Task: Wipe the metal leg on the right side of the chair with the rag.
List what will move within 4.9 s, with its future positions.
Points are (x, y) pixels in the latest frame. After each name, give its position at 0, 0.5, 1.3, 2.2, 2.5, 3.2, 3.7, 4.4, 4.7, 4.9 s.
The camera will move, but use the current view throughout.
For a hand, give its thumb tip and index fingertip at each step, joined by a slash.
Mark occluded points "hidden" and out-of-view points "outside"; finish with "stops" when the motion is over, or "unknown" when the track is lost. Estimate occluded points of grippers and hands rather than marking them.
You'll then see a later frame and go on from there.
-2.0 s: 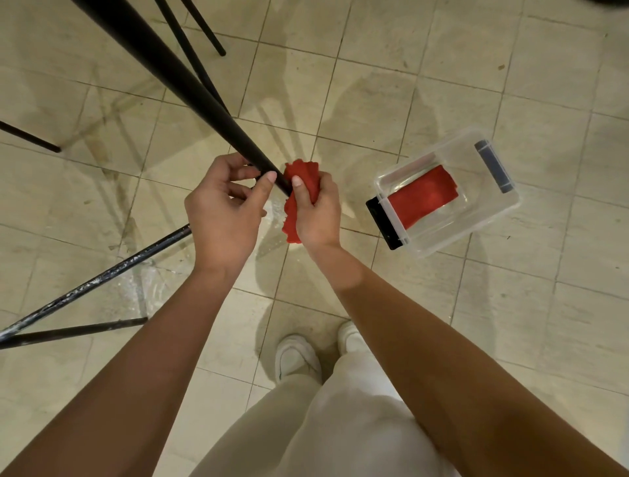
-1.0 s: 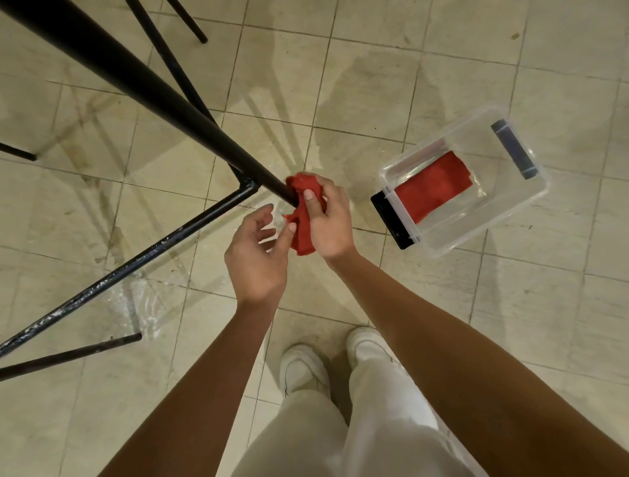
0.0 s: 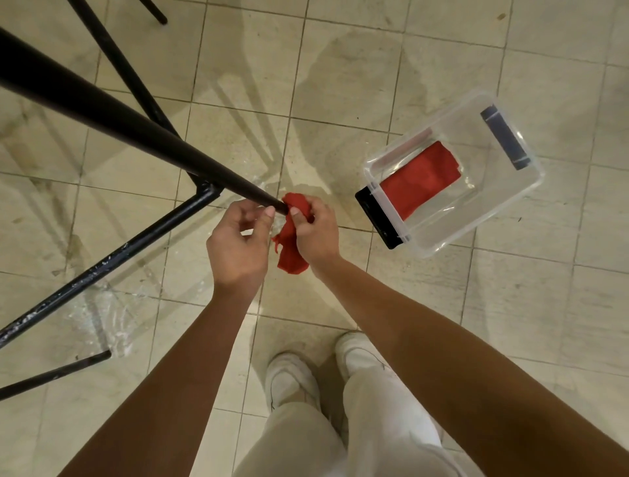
red rag: (292, 231) (286, 230) (293, 235) (290, 235) (257, 273) (293, 237) (301, 242) (305, 229) (295, 231) (297, 234)
left hand: (269, 206)/(266, 202) (270, 208)/(264, 198) (275, 213)/(267, 200) (292, 236)/(265, 223) (247, 250)/(232, 250) (276, 221)/(280, 215) (287, 228)/(289, 219) (306, 247)/(301, 227) (294, 236)/(288, 227) (298, 242)/(296, 225)
right hand: (291, 208)/(295, 200) (296, 210)/(292, 195) (298, 221)/(292, 204) (278, 239)/(304, 198) (312, 253)/(307, 207) (334, 210)/(299, 174) (313, 218)/(299, 200) (323, 224)/(307, 232) (322, 223)/(316, 234) (320, 218)/(309, 231)

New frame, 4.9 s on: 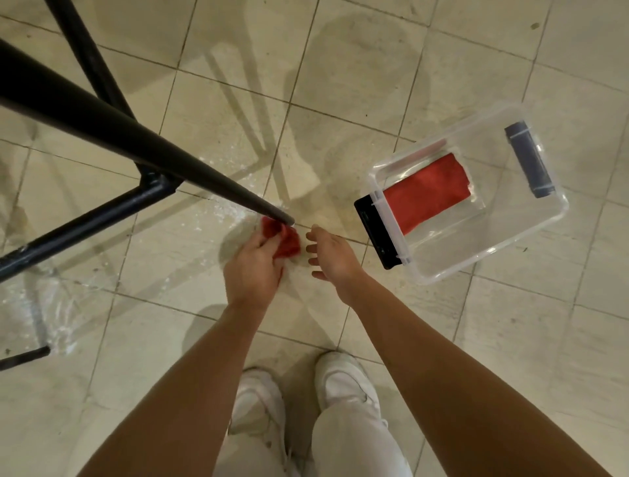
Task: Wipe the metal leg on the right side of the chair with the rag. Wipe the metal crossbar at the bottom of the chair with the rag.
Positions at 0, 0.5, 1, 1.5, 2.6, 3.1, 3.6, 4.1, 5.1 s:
red rag: (282, 238) (285, 237) (269, 232) (280, 236) outside (34, 247) (40, 248) (19, 260) (98, 249)
left hand: (282, 248)/(283, 228) (285, 237)/(278, 227) (248, 217)/(269, 206) (255, 219)/(268, 218) outside (2, 263)/(15, 218) (30, 278)/(12, 216) outside (47, 242)/(75, 227)
right hand: (310, 225)/(296, 236) (317, 221)/(308, 232) (293, 199)/(280, 212) (297, 209)/(289, 227) (191, 206)/(188, 223) (155, 199)/(166, 213) (93, 233)/(109, 193) (151, 244)/(160, 204) (51, 237)/(88, 193)

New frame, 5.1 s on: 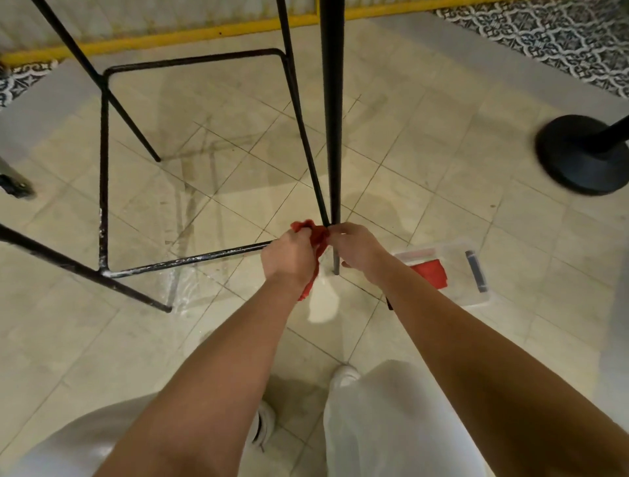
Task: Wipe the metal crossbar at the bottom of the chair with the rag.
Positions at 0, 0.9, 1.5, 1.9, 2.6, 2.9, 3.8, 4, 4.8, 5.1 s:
red rag: (314, 244) (310, 238) (245, 257) (253, 255) (221, 257) (247, 249) (243, 265) (239, 261) (218, 244) (222, 243)
left hand: (310, 238)/(306, 237) (295, 247)/(299, 235) (242, 256)/(241, 242) (247, 257)/(250, 234) (212, 265)/(212, 243) (234, 261)/(236, 238) (233, 251)/(233, 239) (236, 240)/(243, 245) (181, 258)/(188, 250) (186, 261)/(189, 251)
right hand: (328, 235)/(324, 229) (336, 244)/(325, 238) (284, 260)/(283, 228) (282, 274)/(282, 230) (283, 275)/(284, 235) (292, 271)/(293, 232) (256, 275)/(259, 252) (228, 267)/(244, 243) (231, 280)/(207, 236) (229, 278)/(213, 232)

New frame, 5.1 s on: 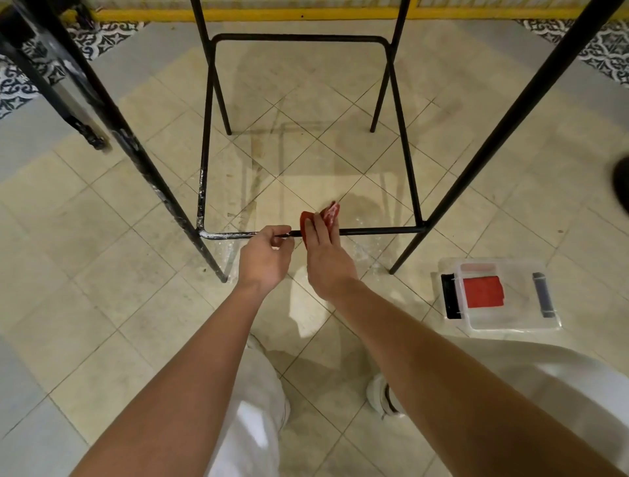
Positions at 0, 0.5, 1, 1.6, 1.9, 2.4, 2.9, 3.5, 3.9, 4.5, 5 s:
red rag: (318, 222) (328, 225) (330, 224) (315, 226) (329, 229) (401, 223) (349, 226) (301, 223) (285, 227) (271, 226) (295, 226)
left hand: (288, 234)/(289, 225) (279, 235)/(276, 220) (274, 237)/(272, 222) (279, 240)/(279, 225) (285, 241)/(279, 218) (310, 247)/(302, 217) (280, 246)/(270, 217) (260, 262)/(240, 228) (253, 255)/(241, 222) (241, 260)/(229, 219) (252, 255)/(234, 215)
right hand: (318, 258)/(312, 211) (332, 257)/(326, 212) (341, 260)/(324, 215) (328, 257)/(305, 225) (335, 261)/(312, 229) (391, 257)/(393, 215) (354, 260)/(343, 214) (302, 260)/(293, 210) (301, 261)/(277, 217) (287, 258)/(261, 217) (321, 251)/(284, 222)

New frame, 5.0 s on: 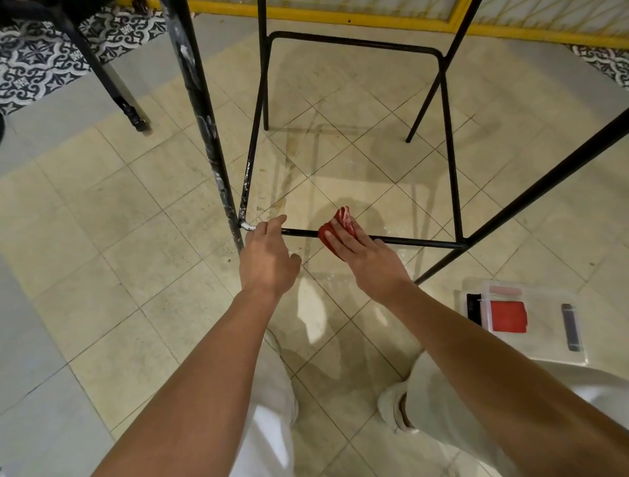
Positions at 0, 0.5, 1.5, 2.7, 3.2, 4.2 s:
red rag: (337, 228) (310, 229) (288, 226) (369, 236) (362, 231) (342, 230)
left hand: (292, 252)/(279, 210) (289, 253)/(273, 212) (272, 237)/(254, 210) (302, 258)/(290, 226) (291, 253)/(280, 223) (276, 255)/(266, 223)
right hand: (359, 256)/(327, 223) (327, 260)/(297, 228) (306, 256)/(273, 226) (373, 271)/(361, 226) (368, 266)/(356, 223) (349, 265)/(335, 222)

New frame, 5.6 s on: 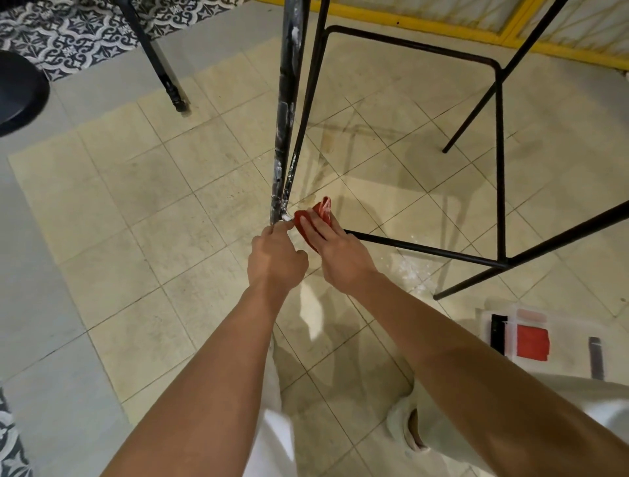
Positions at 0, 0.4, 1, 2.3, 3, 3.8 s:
red rag: (313, 218) (315, 218) (300, 213) (304, 208) (286, 194) (296, 164)
left hand: (295, 248)/(286, 216) (275, 241)/(265, 212) (274, 247)/(259, 215) (266, 237)/(252, 210) (257, 230)/(240, 205) (261, 227)/(246, 200)
right hand: (328, 255)/(303, 211) (334, 256)/(306, 212) (308, 250)/(293, 200) (313, 238)/(300, 192) (307, 204)/(271, 186) (302, 187)/(292, 146)

